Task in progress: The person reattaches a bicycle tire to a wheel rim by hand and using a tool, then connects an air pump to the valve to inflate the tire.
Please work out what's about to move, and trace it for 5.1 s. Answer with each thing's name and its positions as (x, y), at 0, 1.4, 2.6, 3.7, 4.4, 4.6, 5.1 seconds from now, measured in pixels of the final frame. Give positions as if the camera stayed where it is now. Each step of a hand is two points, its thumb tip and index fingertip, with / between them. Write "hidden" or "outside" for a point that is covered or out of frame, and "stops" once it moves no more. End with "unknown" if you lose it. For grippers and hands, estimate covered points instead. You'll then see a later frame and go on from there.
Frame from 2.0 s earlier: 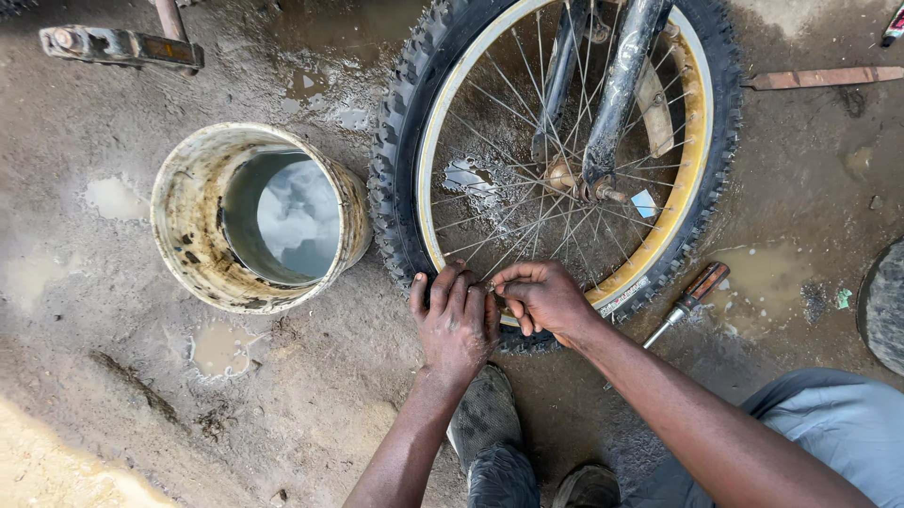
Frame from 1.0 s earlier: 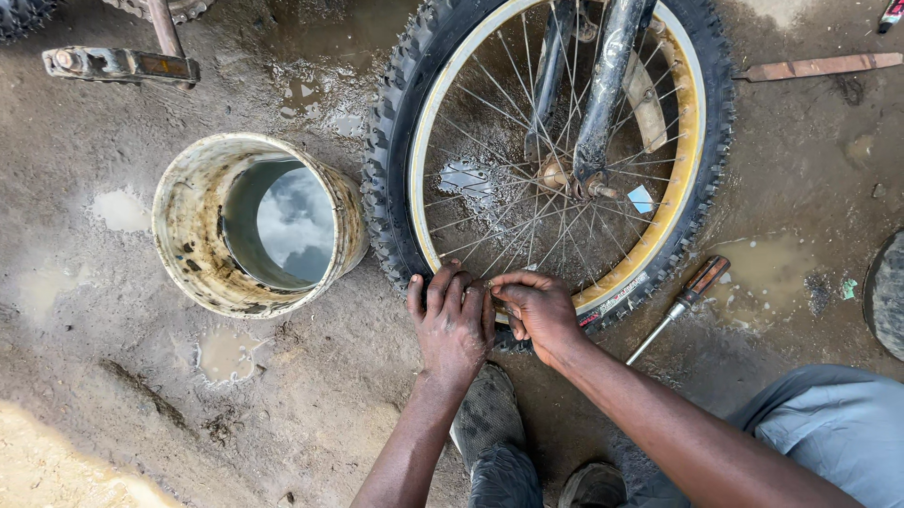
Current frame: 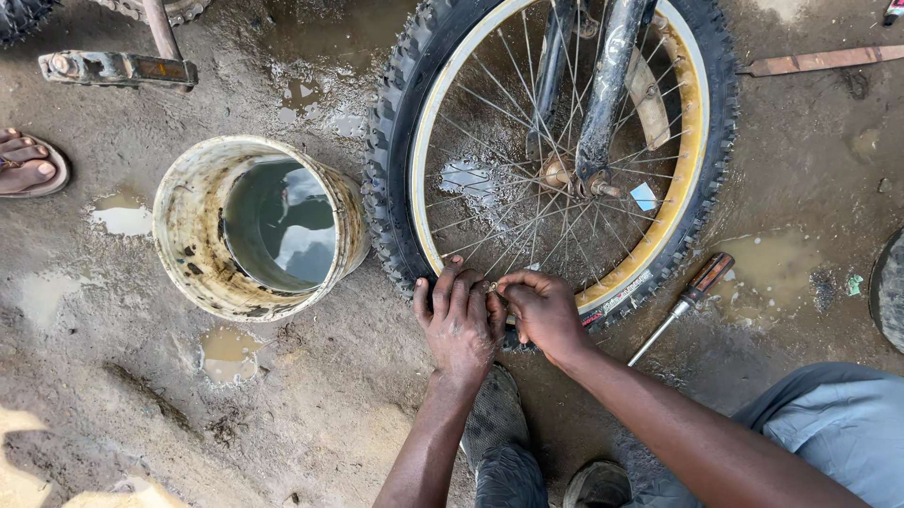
black air pump hose nozzle: hidden outside (353, 207) (512, 274) (505, 281) stops
left hand: (488, 291)/(489, 288) (479, 297)/(476, 292) (474, 303)/(474, 301) (484, 297)/(484, 291) (449, 312)/(426, 300) (446, 314)/(424, 310) (459, 319)/(445, 308)
right hand: (507, 290)/(495, 285) outside/(22, 456) (364, 189)/(342, 201) (513, 287)/(507, 265) (512, 271)/(501, 271) stops

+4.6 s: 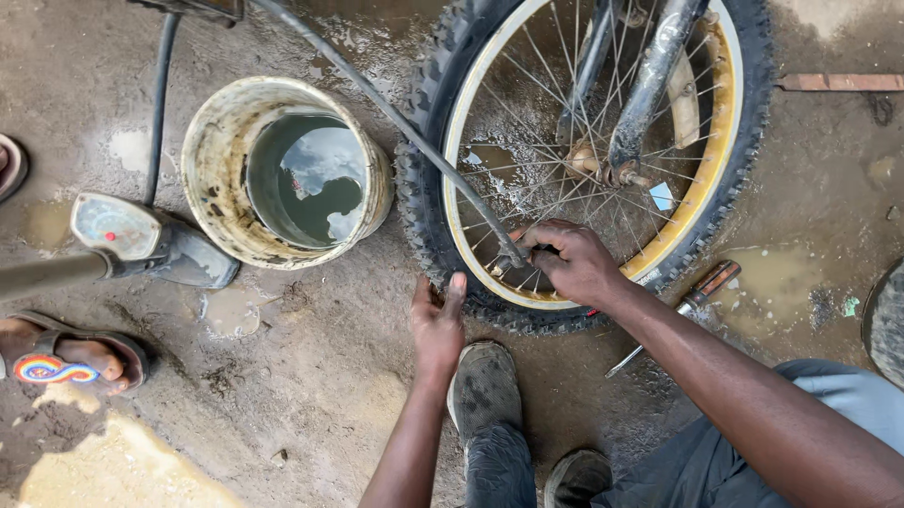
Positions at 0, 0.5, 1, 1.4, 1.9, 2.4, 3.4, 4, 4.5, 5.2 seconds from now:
left hand: (458, 285)/(434, 281) (468, 292)/(455, 280) (412, 247)/(428, 236) (428, 208)/(451, 214) (417, 159)/(447, 167) (452, 187)/(440, 166) (465, 199)/(446, 173) (458, 195)/(439, 170) (492, 291)/(449, 291) (493, 288)/(471, 265)

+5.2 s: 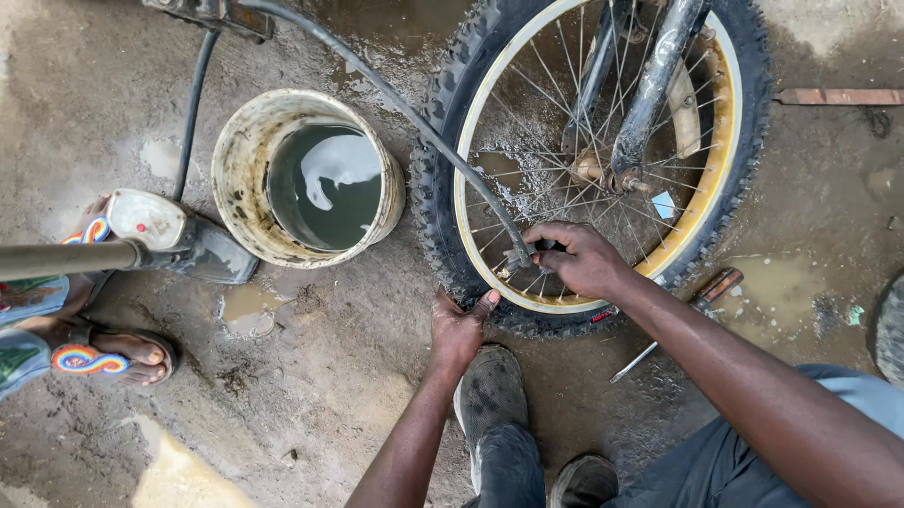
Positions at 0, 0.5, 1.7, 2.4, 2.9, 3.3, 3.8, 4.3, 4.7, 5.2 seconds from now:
black air pump hose nozzle: (521, 257) (530, 248) (562, 278) (529, 245) (522, 257) (529, 262) stops
left hand: (502, 291)/(481, 269) (486, 275)/(445, 285) (491, 300)/(461, 294) (479, 277)/(450, 272) (481, 280)/(467, 276) (484, 283)/(472, 275) (507, 282)/(485, 269) (431, 172)/(448, 188) (456, 171)/(445, 188) (487, 285)/(447, 291)
right hand: (537, 257)/(523, 244) (537, 254)/(525, 240) (548, 271)/(533, 261) (549, 250)/(529, 228) (542, 262)/(530, 238) (544, 262)/(525, 244) (551, 264)/(532, 246) stops

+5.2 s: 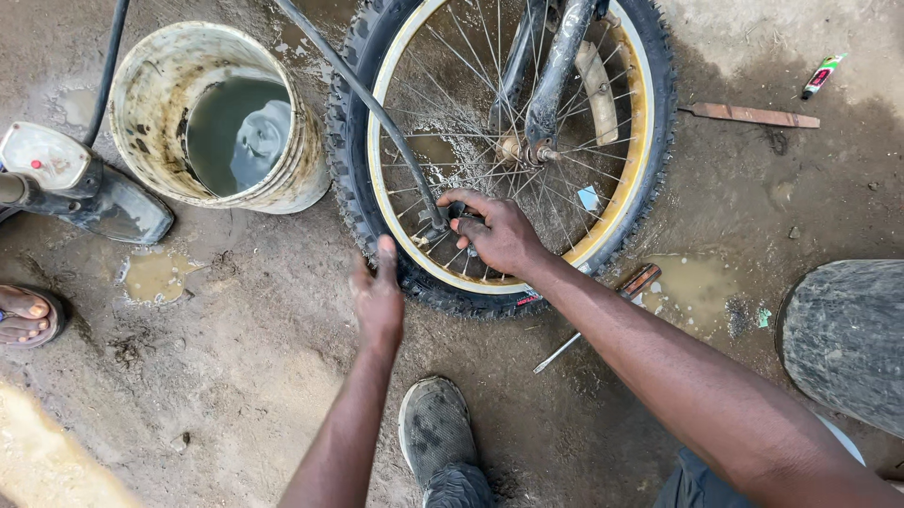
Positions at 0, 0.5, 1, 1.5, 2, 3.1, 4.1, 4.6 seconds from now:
left hand: (387, 237)/(357, 254) (422, 252)/(397, 238) stops

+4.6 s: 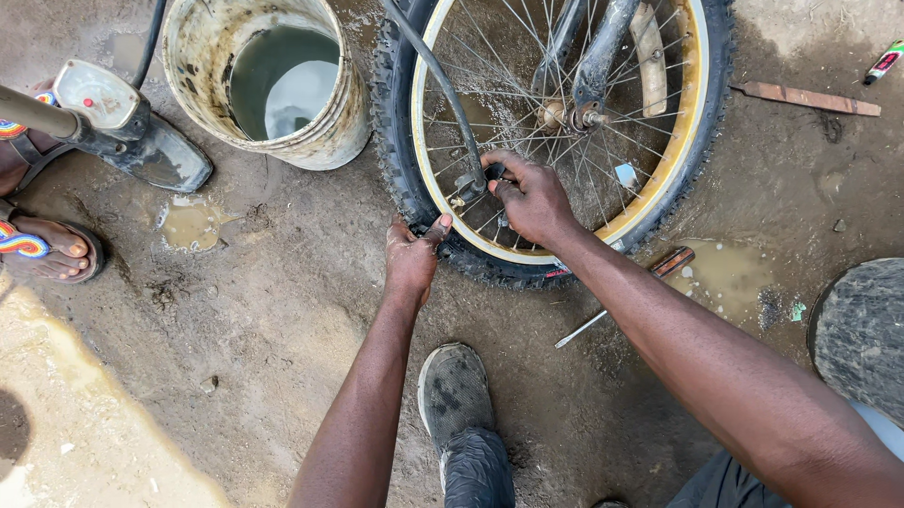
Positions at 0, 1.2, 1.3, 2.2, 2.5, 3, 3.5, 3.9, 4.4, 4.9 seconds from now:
right hand: (497, 185)/(480, 168) (496, 196)/(484, 149) (490, 202)/(483, 150) (492, 200)/(484, 148) (493, 201)/(483, 148) (493, 201)/(485, 146) (494, 201)/(486, 146) (483, 199)/(485, 145) (479, 212)/(486, 149) (485, 210)/(487, 151)

